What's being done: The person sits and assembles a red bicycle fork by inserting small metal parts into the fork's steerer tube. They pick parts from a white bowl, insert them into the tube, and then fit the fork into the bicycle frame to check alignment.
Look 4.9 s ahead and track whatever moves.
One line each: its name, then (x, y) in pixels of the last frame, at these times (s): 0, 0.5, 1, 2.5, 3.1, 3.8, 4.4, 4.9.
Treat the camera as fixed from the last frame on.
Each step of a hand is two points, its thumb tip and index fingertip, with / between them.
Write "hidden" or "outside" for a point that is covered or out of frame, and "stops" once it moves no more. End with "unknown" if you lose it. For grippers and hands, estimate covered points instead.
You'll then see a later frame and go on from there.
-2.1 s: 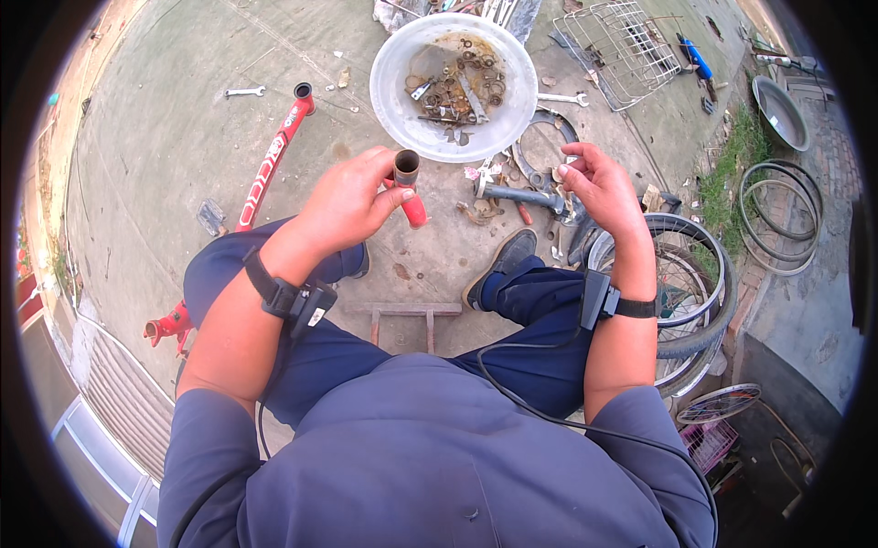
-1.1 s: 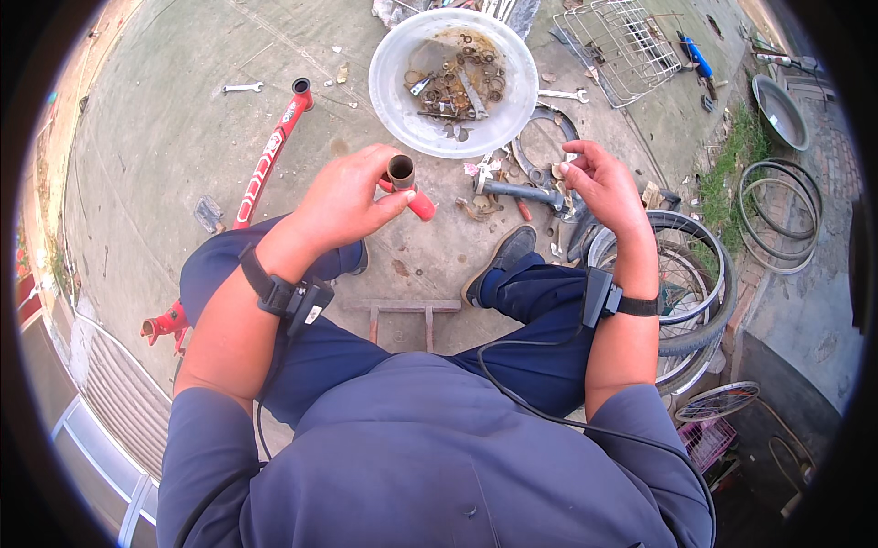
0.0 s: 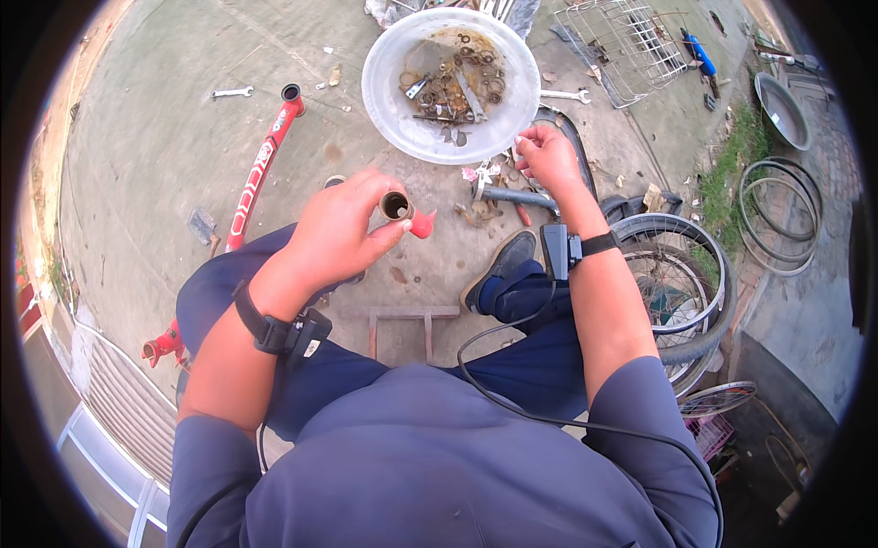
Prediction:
red bicycle fork: (414, 222) (389, 189) (378, 172) (395, 196) (378, 187) (402, 203) (402, 210) (400, 210)
metal ball-bearing ring: hidden hidden (491, 100) (404, 144) (376, 167) (386, 177) (393, 195) (403, 202)
left hand: (401, 226)/(398, 200) (385, 222)/(382, 182) (359, 205)/(354, 164) (386, 189)/(382, 172) (398, 198)/(394, 169) (397, 199)/(397, 172) (409, 207)/(396, 183) (393, 220)/(396, 173)
right hand: (515, 140)/(518, 140) (488, 109)/(497, 107) (488, 100)/(500, 96) (430, 144)/(420, 150) (401, 165)/(398, 174) (408, 171)/(409, 182) (399, 215)/(392, 163) (399, 212)/(392, 171)

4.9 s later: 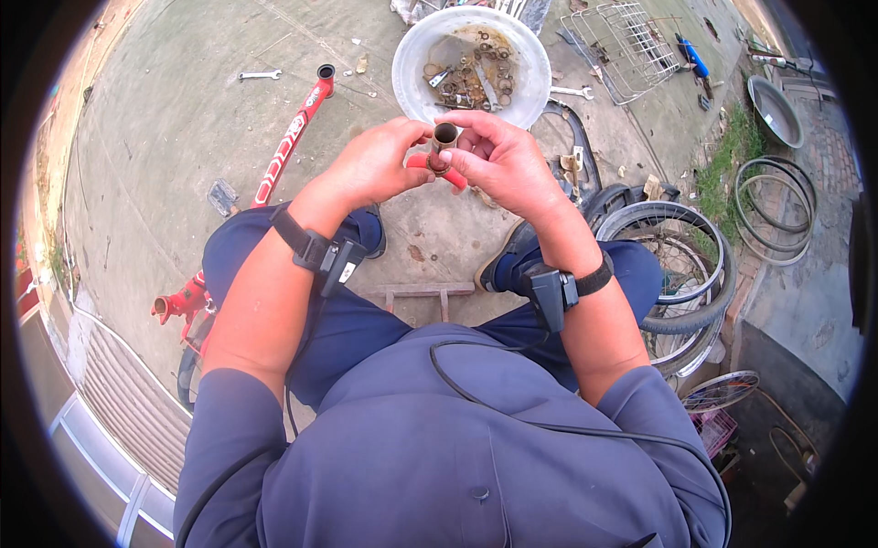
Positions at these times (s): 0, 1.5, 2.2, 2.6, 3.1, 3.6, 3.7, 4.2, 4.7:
red bicycle fork: (439, 163) (437, 158) (433, 155) (433, 155) (449, 168) (432, 168) (432, 162) (423, 156) (424, 156)
left hand: (429, 176)/(433, 135) (416, 158)/(417, 136) (414, 155)/(414, 132) (414, 156)/(415, 134) (430, 177)/(435, 154) (418, 179)/(427, 153) (416, 174)/(427, 147) (310, 122)/(300, 109) (302, 150)/(291, 136)
right hand: (442, 159)/(437, 125) (650, 140)/(645, 131) (634, 137)/(630, 125) (624, 135)/(620, 123) (476, 187)/(479, 140) (407, 185)/(415, 140) (409, 183)/(416, 142) (419, 184)/(426, 144) (421, 185)/(424, 145)

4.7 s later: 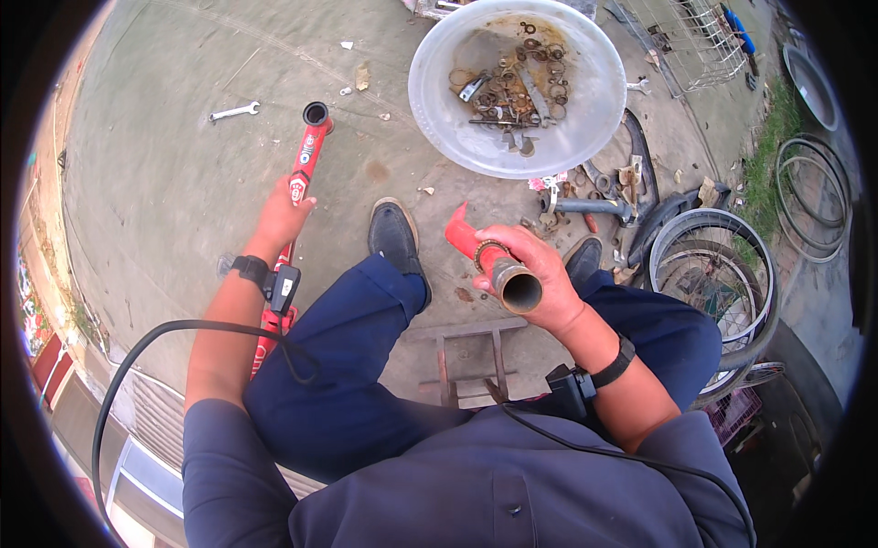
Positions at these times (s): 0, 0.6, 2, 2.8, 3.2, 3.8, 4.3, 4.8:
red bicycle fork: (480, 248) (470, 243) (304, 152) (290, 135) (291, 133) (306, 132) (308, 135) (317, 128)
red bicycle frame: (285, 251) (280, 257) (225, 348) (230, 344) (231, 340) (233, 323) (234, 318) (236, 316)
metal ball-bearing ring: (492, 256) (478, 251) (295, 151) (274, 139) (276, 137) (292, 136) (291, 139) (301, 135)
left hand: (311, 200)/(293, 182) (299, 209)/(283, 183) (224, 329)/(205, 301) (229, 325)/(208, 294) (232, 324)/(207, 284) (240, 299)/(220, 268) (246, 293)/(225, 274) (249, 293)/(229, 276)
right hand: (479, 286)/(479, 235) (464, 284)/(468, 234) (279, 180)/(280, 143) (267, 167)/(260, 139) (268, 165)/(262, 134) (282, 165)/(275, 137) (288, 167)/(277, 130) (317, 156)/(312, 130)

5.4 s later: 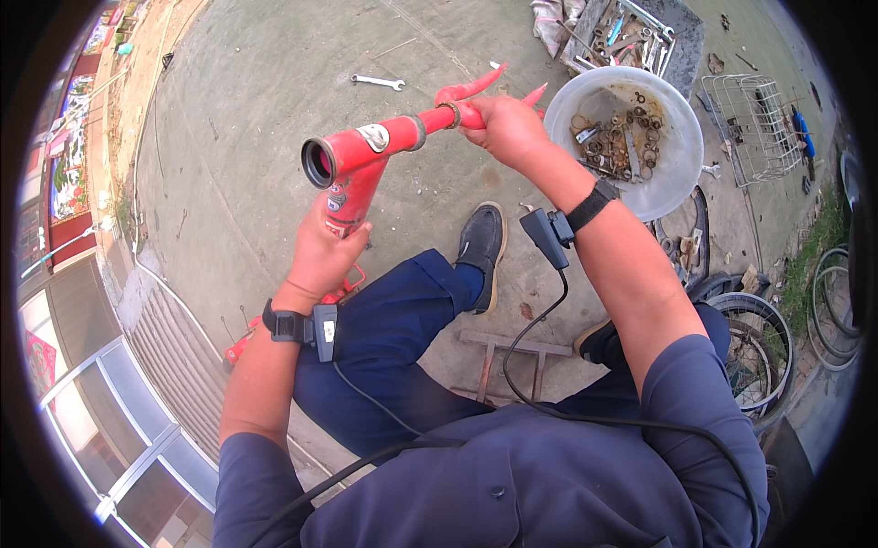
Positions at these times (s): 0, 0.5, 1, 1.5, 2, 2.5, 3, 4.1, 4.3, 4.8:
red bicycle fork: (464, 114) (484, 115) (514, 101) (518, 100) (498, 119) (480, 123) (473, 129) (440, 119) (443, 136) (449, 145)
red bicycle frame: (340, 240) (316, 277) (333, 279) (335, 276) (324, 286) (311, 301) (310, 292) (352, 260) (352, 260) (321, 288)
left hand: (366, 226)/(352, 202) (380, 218)/(363, 185) (423, 179)/(397, 156) (427, 180)/(403, 149) (410, 194)/(383, 160) (405, 192)/(380, 159) (404, 195)/(379, 153) (369, 143)/(339, 124) (372, 137)/(343, 118) (401, 127)/(367, 108)
right hand: (458, 127)/(467, 117) (466, 129)/(469, 108) (492, 123)/(495, 108) (494, 121)/(496, 106) (472, 143)/(478, 119) (461, 154)/(469, 124) (450, 155)/(461, 129) (453, 151)/(465, 107) (558, 199)/(576, 158) (628, 254)/(636, 209)

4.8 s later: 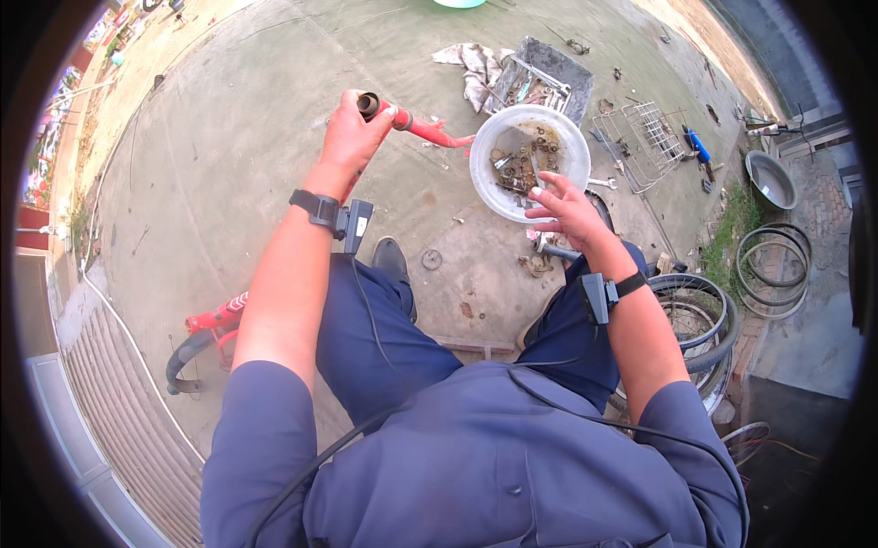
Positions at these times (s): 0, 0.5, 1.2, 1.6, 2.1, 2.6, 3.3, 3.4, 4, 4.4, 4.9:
red bicycle fork: (418, 127) (422, 132) (380, 108) (385, 108) (384, 107) (385, 98) (367, 105) (363, 105) (339, 115) (337, 117) (378, 104)
red bicycle frame: (309, 233) (297, 221) (301, 193) (311, 183) (325, 171) (326, 177) (314, 197) (314, 195) (317, 205) (321, 203) (330, 182)
metal ball-bearing ring: hidden hidden hidden hidden hidden hidden hidden hidden (543, 199) (545, 198) (532, 174)
left hand: (395, 111)/(372, 103) (397, 118)/(375, 109) (354, 101)/(333, 92) (357, 97)/(338, 85) (333, 100)/(322, 86) (326, 93)/(320, 85) (294, 93)/(289, 88) (289, 95)/(285, 90) (261, 104)/(263, 96) (260, 105)/(261, 96) (303, 100)/(297, 90)
right hand: (535, 189)/(538, 177) (447, 129)/(444, 141) (401, 113)/(397, 124) (410, 115)/(407, 127) (407, 115)/(404, 126) (448, 134)/(450, 138) (604, 187)/(602, 188) (586, 192)/(586, 194) (544, 209)/(541, 206) (544, 209)/(541, 207) (528, 174)/(526, 167)

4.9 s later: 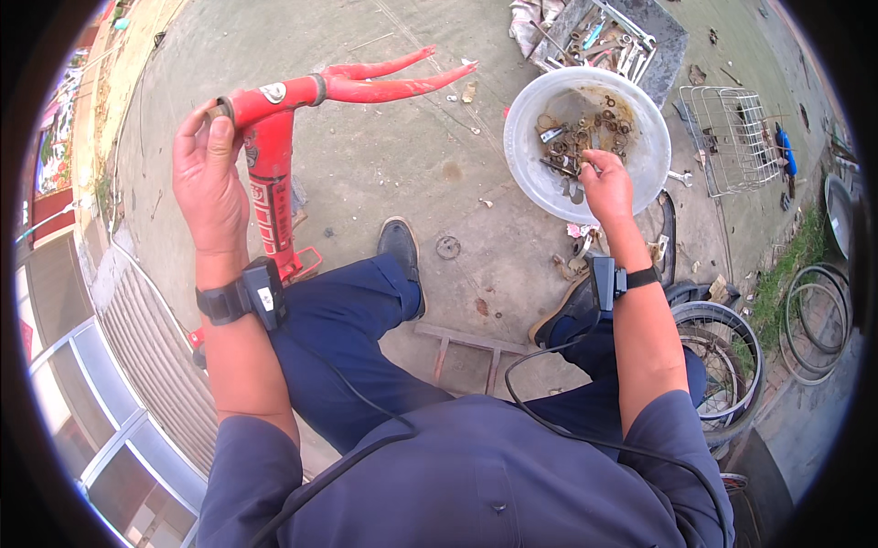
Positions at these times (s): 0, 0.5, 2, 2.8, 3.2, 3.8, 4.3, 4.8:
red bicycle fork: (340, 86) (337, 91) (300, 100) (322, 104) (355, 91) (378, 86) stops
red bicycle frame: (276, 226) (265, 226) (243, 251) (244, 251) (244, 251) (240, 249) (278, 229) (274, 237)
metal ball-bearing ring: (589, 166) (350, 44) (265, 68) (371, 50) (409, 66) (383, 62) stops
left hand: (216, 124)/(213, 102) (246, 104)/(239, 86) (261, 103)/(251, 83) (262, 105)/(253, 87) (257, 107)/(249, 88) (258, 115)/(245, 87) (265, 138)/(246, 117) (385, 98)/(382, 90)
right hand: (583, 165)/(582, 152) (350, 118)/(354, 61) (267, 70)/(275, 48) (374, 57)/(382, 38) (408, 63)/(401, 60) (373, 60)/(363, 67) (376, 59)/(365, 67) (377, 59)/(370, 64)

